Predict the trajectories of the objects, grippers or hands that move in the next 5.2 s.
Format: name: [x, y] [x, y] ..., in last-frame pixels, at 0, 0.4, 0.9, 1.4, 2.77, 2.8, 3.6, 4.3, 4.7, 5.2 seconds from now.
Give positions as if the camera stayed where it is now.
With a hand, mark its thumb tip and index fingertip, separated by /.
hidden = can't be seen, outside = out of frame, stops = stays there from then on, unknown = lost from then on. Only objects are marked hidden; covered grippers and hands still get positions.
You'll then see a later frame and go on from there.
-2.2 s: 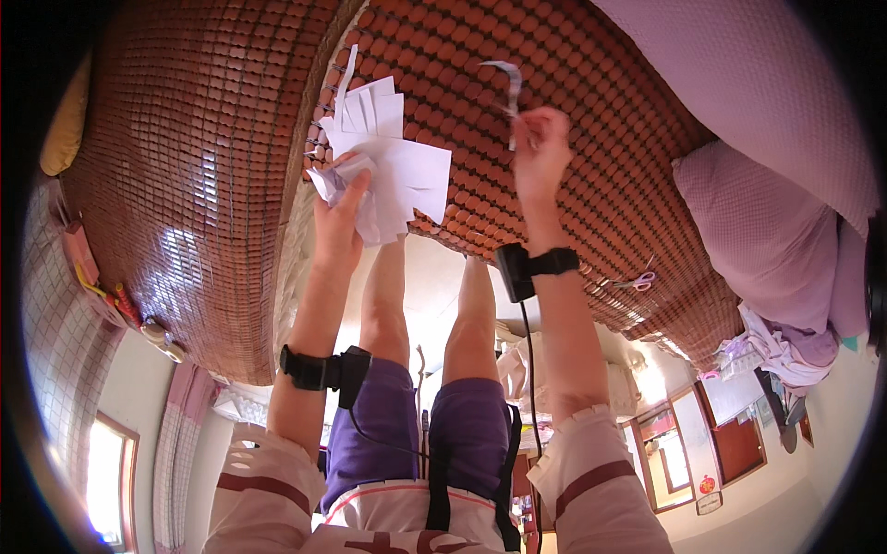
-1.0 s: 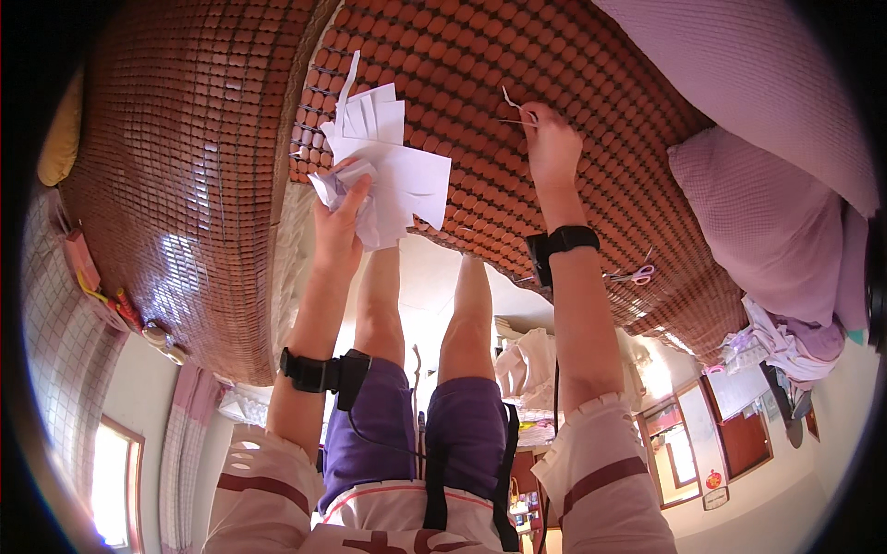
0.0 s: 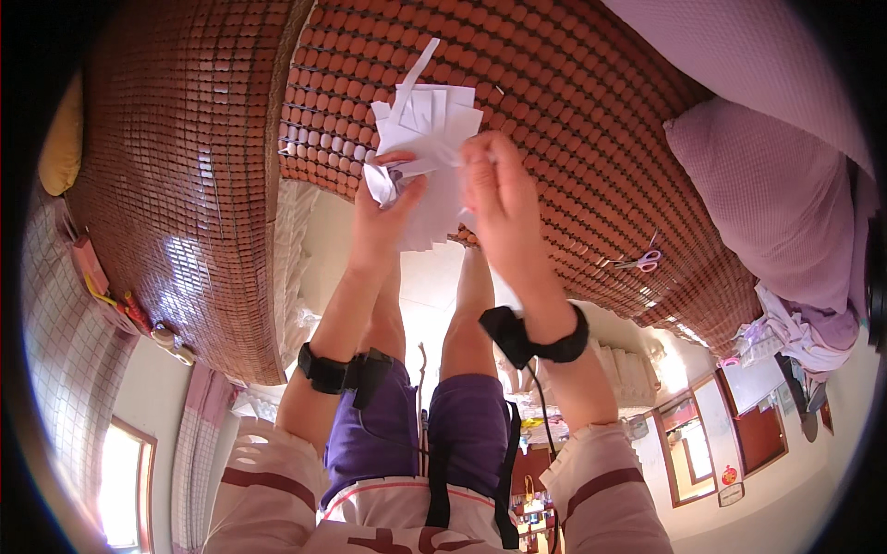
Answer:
bundle of white paper offcuts: [423, 155] [446, 156] [440, 145] [437, 153] [344, 149] [344, 148] [345, 141] [348, 145] [349, 156] [370, 164]
thin white paper strip: [446, 152] [493, 147] hidden hidden hidden hidden hidden hidden hidden hidden
left hand: [421, 181]/[408, 157] [452, 188]/[441, 161] [430, 176]/[426, 154] [436, 190]/[426, 164] [332, 155]/[326, 143] [331, 154]/[326, 143] [332, 147]/[328, 137] [336, 151]/[330, 140] [339, 162]/[333, 150] [360, 171]/[355, 158]
right hand: [472, 158]/[470, 164] [486, 144]/[486, 143] [448, 193]/[446, 150] [463, 190]/[452, 158] [506, 114]/[504, 99] [505, 115]/[504, 100] [507, 115]/[509, 114] [490, 106]/[490, 102] [489, 181]/[492, 178] [465, 224]/[458, 213]

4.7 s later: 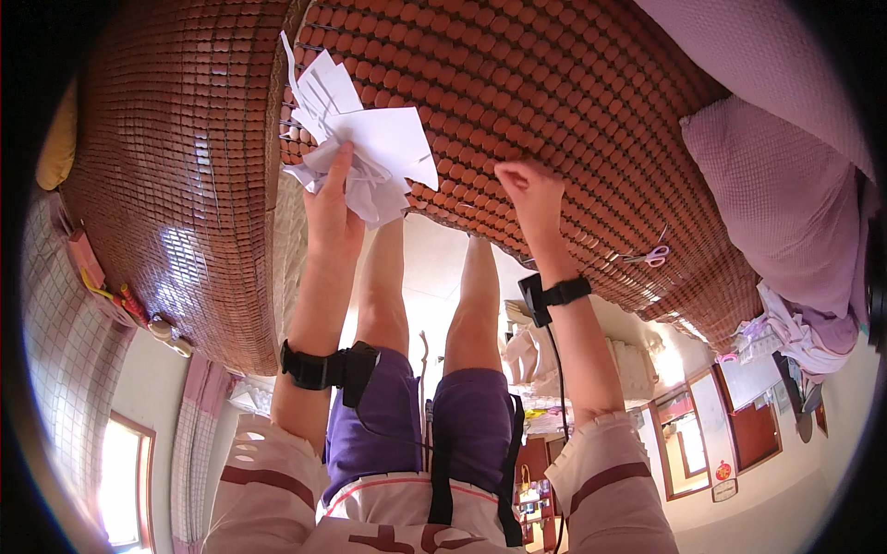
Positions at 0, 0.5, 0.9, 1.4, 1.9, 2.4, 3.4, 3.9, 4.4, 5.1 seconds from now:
bundle of white paper offcuts: [356, 141] [378, 149] [372, 146] [368, 155] [423, 165] [463, 170] [375, 145] [349, 154] stops
short white paper sliver: hidden [532, 259] [532, 259] [532, 259] [532, 259] [527, 251] [492, 211] [488, 206] hidden hidden
left hand: [345, 147]/[339, 134] [367, 157]/[361, 143] [362, 157]/[355, 143] [358, 166]/[350, 151] [412, 171]/[399, 153] [454, 176]/[439, 159] [363, 158]/[355, 143] [337, 165]/[330, 152] [334, 163]/[330, 151] [331, 160]/[326, 148]
right hand: [501, 170]/[504, 167] [473, 213]/[466, 202] [476, 210]/[469, 198] [550, 214]/[552, 209] [549, 259]/[557, 253] [522, 253]/[521, 253] [485, 215]/[490, 213] [487, 212]/[492, 211] [473, 208]/[478, 200] [504, 200]/[506, 198]

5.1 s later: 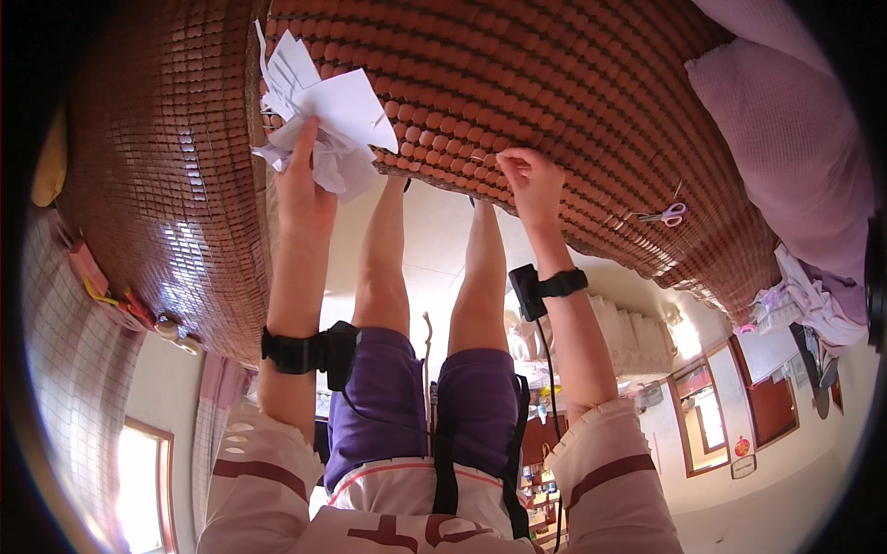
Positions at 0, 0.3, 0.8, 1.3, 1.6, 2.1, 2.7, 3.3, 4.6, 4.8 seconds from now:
bundle of white paper offcuts: [323, 114] [344, 105] [370, 99] [354, 109] [347, 114] [348, 118] [354, 113] [352, 115] [341, 124] [342, 128]
left hand: [309, 125]/[305, 115] [331, 114]/[324, 103] [356, 107]/[347, 95] [339, 118]/[332, 108] [332, 123]/[325, 112] [332, 129]/[326, 118] [341, 125]/[331, 113] [340, 127]/[331, 118] [325, 133]/[322, 124] [326, 138]/[322, 129]
right hand: [503, 156]/[505, 154] [560, 161]/[557, 159] [470, 166]/[472, 158] [479, 167]/[482, 168] [482, 165]/[486, 167] [506, 157]/[504, 155] [464, 167]/[468, 162] [469, 161]/[472, 158] [473, 159]/[476, 160] [482, 159]/[486, 155]

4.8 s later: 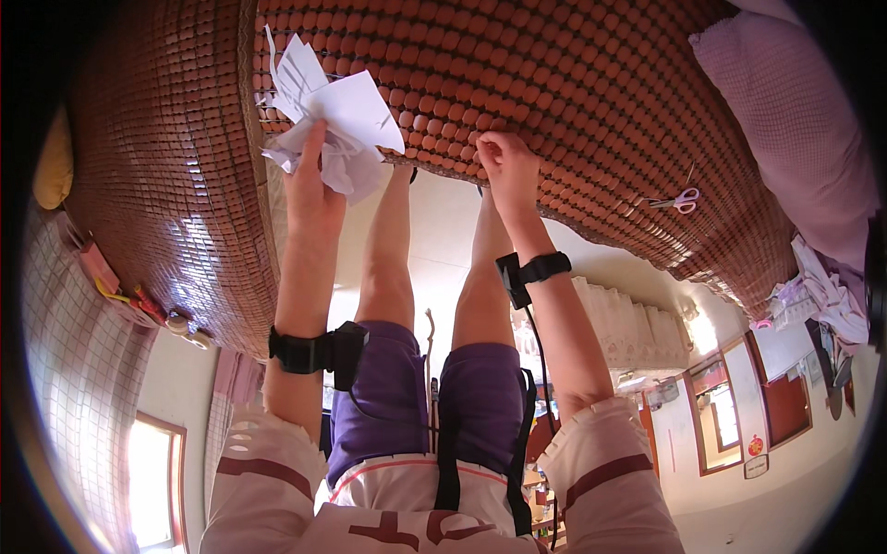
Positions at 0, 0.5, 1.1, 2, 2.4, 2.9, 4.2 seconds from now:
bundle of white paper offcuts: [333, 116] [327, 114] [417, 86] [483, 76] [461, 78] [403, 89] [319, 123]
narrow white paper sliver: [690, 173] [690, 173] [690, 173] [684, 167] [685, 161] [662, 147] [568, 83]
left hand: [316, 127]/[313, 119] [315, 125]/[311, 117] [403, 94]/[400, 82] [470, 74]/[464, 68] [451, 83]/[439, 71] [389, 97]/[382, 87] [308, 133]/[307, 124]
right hand: [481, 143]/[485, 139] [526, 128]/[518, 128] [688, 172]/[689, 169] [674, 175]/[682, 168] [681, 170]/[683, 169] [654, 154]/[651, 149] [576, 101]/[577, 95]

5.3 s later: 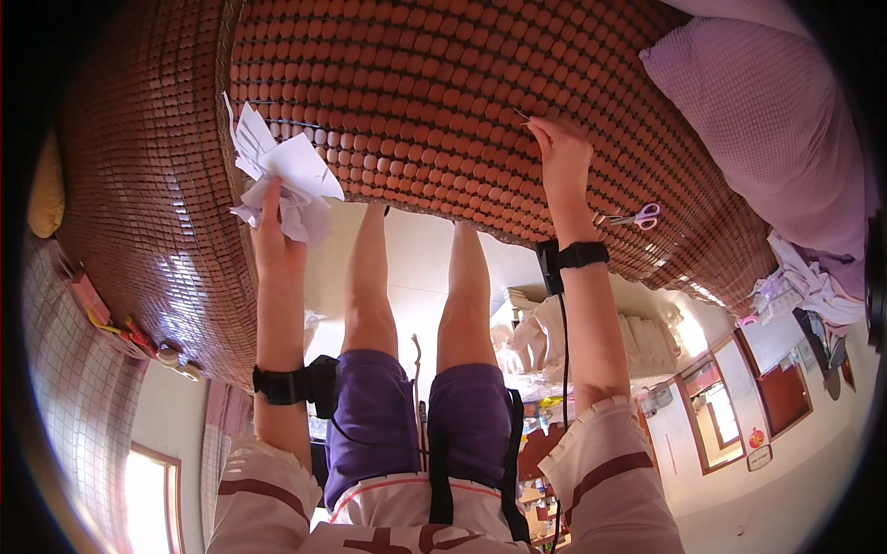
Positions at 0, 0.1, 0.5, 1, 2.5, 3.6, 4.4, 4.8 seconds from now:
bundle of white paper offcuts: [286, 175] [287, 173] [291, 168] [285, 172] hidden [763, 450] [766, 419] [761, 414]
narrow white paper sliver: [521, 115] [523, 114] [522, 114] [548, 103] [713, 538] [661, 482] [686, 454] [693, 448]
right hand: [535, 125]/[538, 119] [535, 125]/[537, 119] [534, 120]/[536, 116] [550, 105]/[547, 107] [713, 538]/[709, 539] [659, 482]/[660, 480] [687, 452]/[688, 451] [694, 447]/[694, 445]

